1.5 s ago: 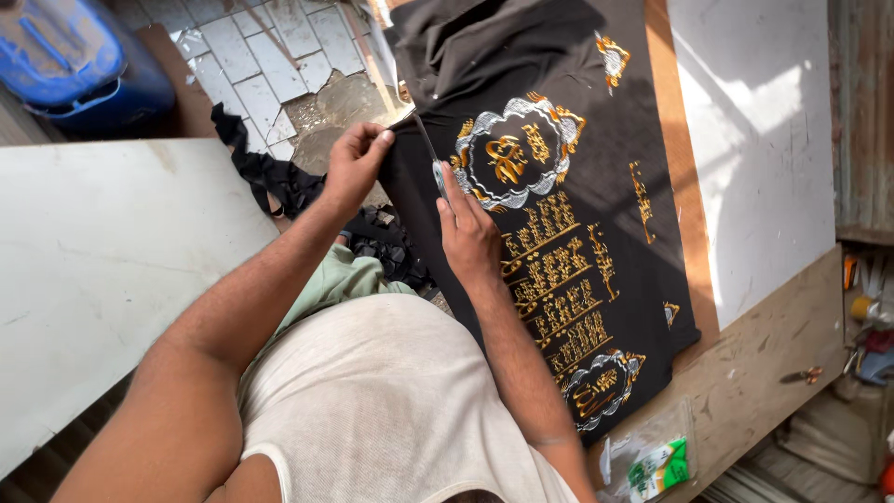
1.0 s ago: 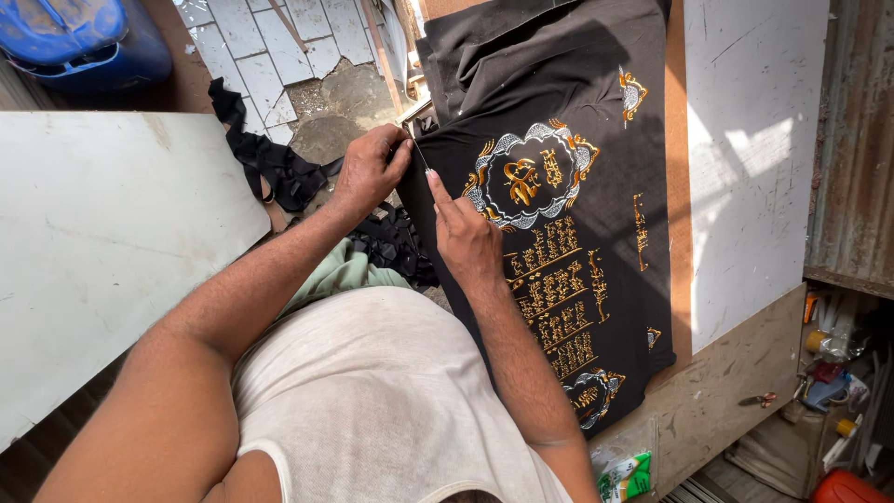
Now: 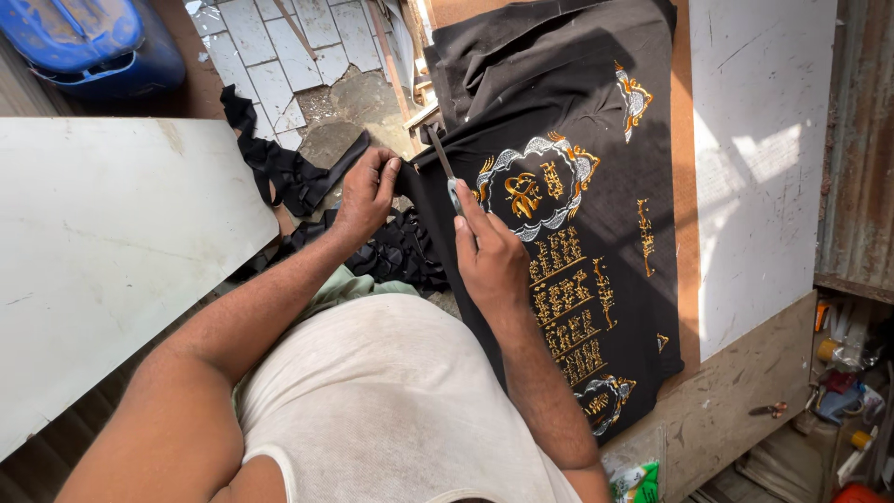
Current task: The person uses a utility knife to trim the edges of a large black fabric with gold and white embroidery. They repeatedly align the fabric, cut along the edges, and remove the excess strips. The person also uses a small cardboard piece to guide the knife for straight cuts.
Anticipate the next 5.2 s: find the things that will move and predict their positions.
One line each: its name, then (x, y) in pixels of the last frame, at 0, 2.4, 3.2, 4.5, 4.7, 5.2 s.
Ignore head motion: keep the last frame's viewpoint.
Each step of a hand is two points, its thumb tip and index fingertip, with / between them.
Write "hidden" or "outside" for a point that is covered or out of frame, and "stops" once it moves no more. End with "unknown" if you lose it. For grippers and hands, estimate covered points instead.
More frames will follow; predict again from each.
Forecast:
black embroidered fabric panel on board: (556, 279) (556, 279) (622, 359) (599, 310) (599, 305) (598, 317)
teal and red utility knife: (453, 186) outside outside (455, 291) (453, 293) (447, 277)
left hand: (398, 161)/(395, 162) (354, 255)/(330, 243) (580, 416)/(561, 384) (445, 264)/(440, 260) stops
right hand: (457, 220)/(459, 181) outside outside (456, 320)/(459, 293) (454, 325)/(456, 296) (449, 306)/(450, 273)

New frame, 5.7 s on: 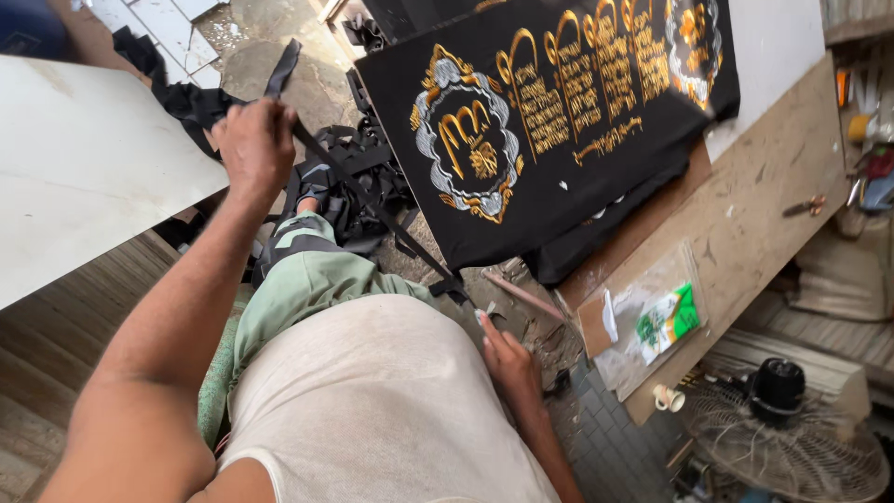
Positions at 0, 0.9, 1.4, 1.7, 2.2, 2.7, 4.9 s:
black embroidered fabric panel on board: (573, 98) (551, 103) (458, 55) (477, 50) (493, 73) (494, 55) (514, 143)
teal and red utility knife: (482, 319) (524, 345) (512, 171) (520, 174) (483, 55) outside (565, 419)
black fabric strip: (356, 189) (472, 296) hidden hidden hidden hidden hidden
black fabric strip: hidden hidden hidden hidden hidden (354, 65) (254, 192)
left hand: (292, 113)/(284, 113) (410, 240)/(387, 238) outside outside outside outside (260, 52)/(227, 30)
right hand: (486, 342)/(482, 313) (516, 356)/(535, 340) (502, 181)/(522, 174) (509, 181)/(529, 179) (470, 66)/(492, 48) outside (560, 430)/(572, 411)

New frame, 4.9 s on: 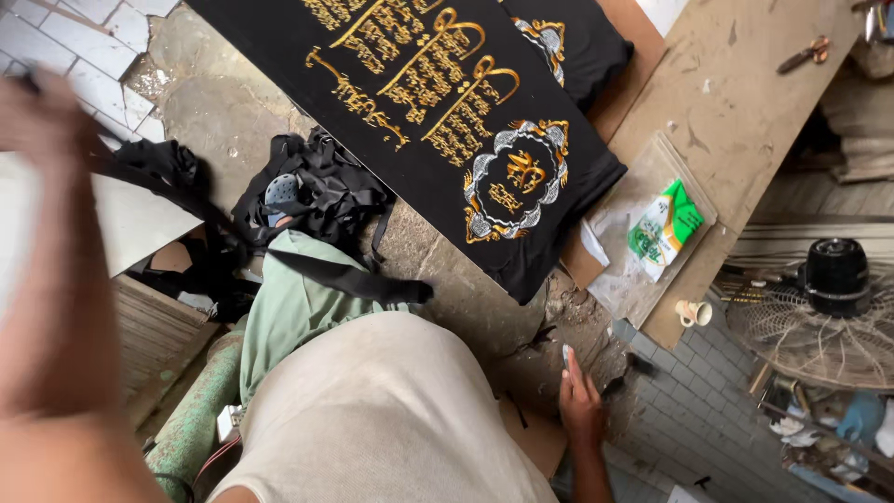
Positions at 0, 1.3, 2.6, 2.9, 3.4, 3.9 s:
black embroidered fabric panel on board: (412, 77) (466, 8) outside outside outside outside
teal and red utility knife: (567, 356) (501, 250) (302, 60) (249, 54) (112, 84) (249, 2)
black fabric strip: (217, 221) outside outside outside hidden hidden
left hand: (89, 57)/(45, 44) (241, 101)/(237, 101) (178, 59)/(191, 67) (172, 50)/(189, 65) (138, 33)/(162, 43) (175, 48)/(161, 56)
right hand: (565, 369)/(571, 346) (487, 255)/(514, 241) (289, 75)/(307, 55) (238, 56)/(253, 50) (114, 96)/(110, 54) (236, 0)/outside

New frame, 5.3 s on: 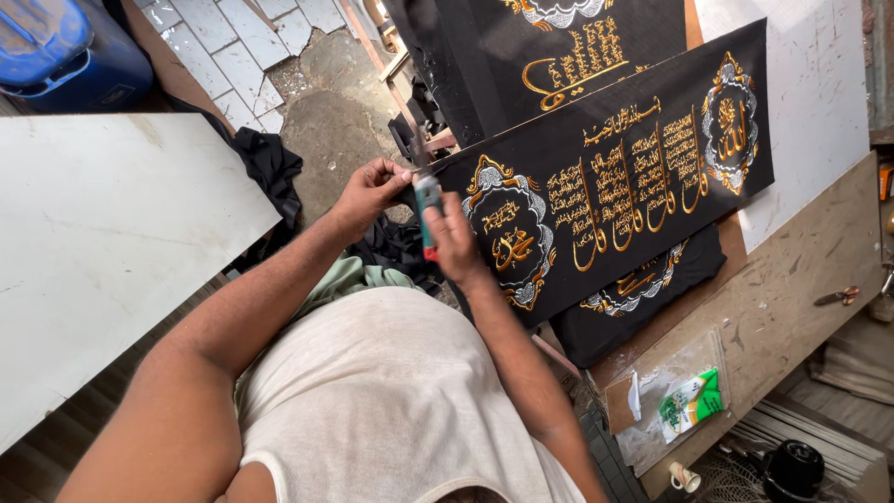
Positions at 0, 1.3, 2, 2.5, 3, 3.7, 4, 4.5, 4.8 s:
black embroidered fabric panel on board: (615, 184) (604, 182) (596, 202) (596, 202) (596, 202) (596, 202) (596, 202) (614, 185) (674, 192)
teal and red utility knife: (427, 200) (421, 201) (430, 236) (510, 350) (452, 281) (522, 417) (597, 401) (662, 334) (662, 334)
black fabric strip: hidden (401, 211) (390, 213) (460, 309) (440, 302) (399, 297) hidden hidden hidden
left hand: (412, 169)/(411, 171) (405, 172)/(402, 174) (375, 159)/(369, 158) (423, 250)/(418, 203) (436, 265)/(436, 258) (375, 263)/(364, 245) (396, 184)/(371, 138) (456, 143)/(442, 136) (485, 173)/(478, 178)
right hand: (428, 205)/(421, 178) (432, 234)/(424, 198) (445, 266)/(432, 232) (507, 366)/(522, 340) (463, 313)/(457, 284) (525, 428)/(520, 402) (590, 410)/(607, 396) (508, 348)/(511, 337) (597, 347)/(615, 334)

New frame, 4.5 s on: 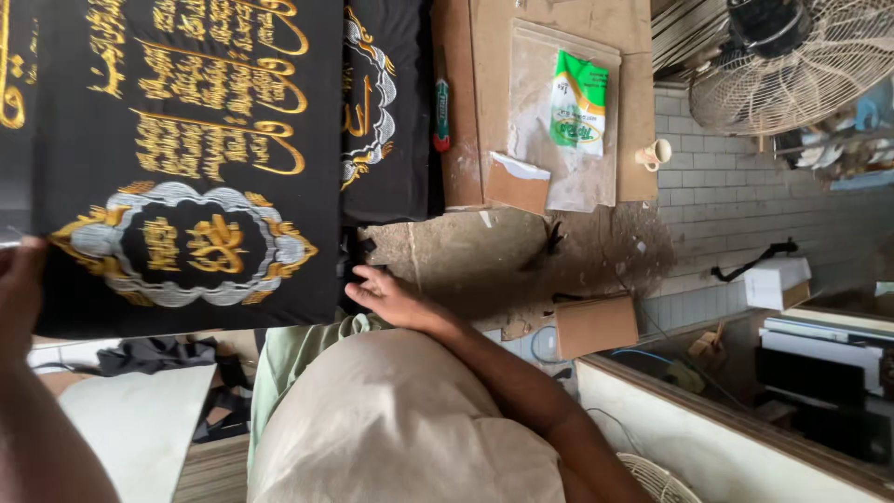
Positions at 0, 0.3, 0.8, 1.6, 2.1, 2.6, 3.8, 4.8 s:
black embroidered fabric panel on board: (196, 77) (183, 24) (228, 28) (246, 56) (265, 73) (292, 89) (280, 83) (271, 80)
small cardboard piece with white edge: (517, 184) (517, 184) (517, 184) (517, 184) (516, 182) (519, 180) (396, 271) (362, 251)
left hand: (54, 237)/(52, 243) (85, 233)/(106, 236) (334, 249)/(302, 235) (340, 207)/(339, 202) (335, 201)/(330, 195) (333, 200)/(327, 199) (343, 191)/(334, 196) (341, 188)/(334, 193)
right hand: (353, 285)/(361, 266) (385, 202)/(391, 171) (519, 199)/(504, 211) (516, 194)/(515, 196) (515, 184)/(519, 187) (527, 172)/(521, 185) (416, 287)/(401, 269) (376, 274)/(379, 259)

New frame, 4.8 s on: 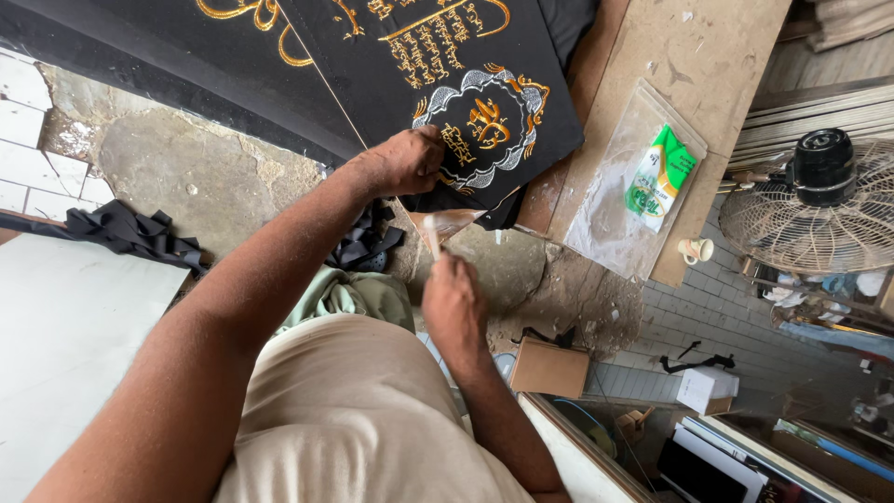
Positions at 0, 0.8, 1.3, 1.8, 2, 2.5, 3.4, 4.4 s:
black embroidered fabric panel on board: (426, 42) (400, 54) (401, 104) (388, 112) (381, 114) (382, 124) stops
small cardboard piece with white edge: (434, 240) (521, 296) (545, 293) (528, 258) (514, 251) (501, 229) (493, 219) (543, 250)
left hand: (436, 171)/(428, 173) (352, 225)/(368, 215) (477, 243)/(488, 213) (470, 207)/(464, 206) (463, 198)/(456, 195) (463, 193)/(460, 186) (468, 192)/(463, 188) (480, 208)/(477, 205)
right hand: (438, 267)/(445, 254) (531, 303)/(531, 295) (553, 301)/(548, 304) (539, 286)/(546, 269) (515, 265)/(509, 251) (508, 243)/(493, 233) (498, 247)/(506, 226) (545, 265)/(542, 262)

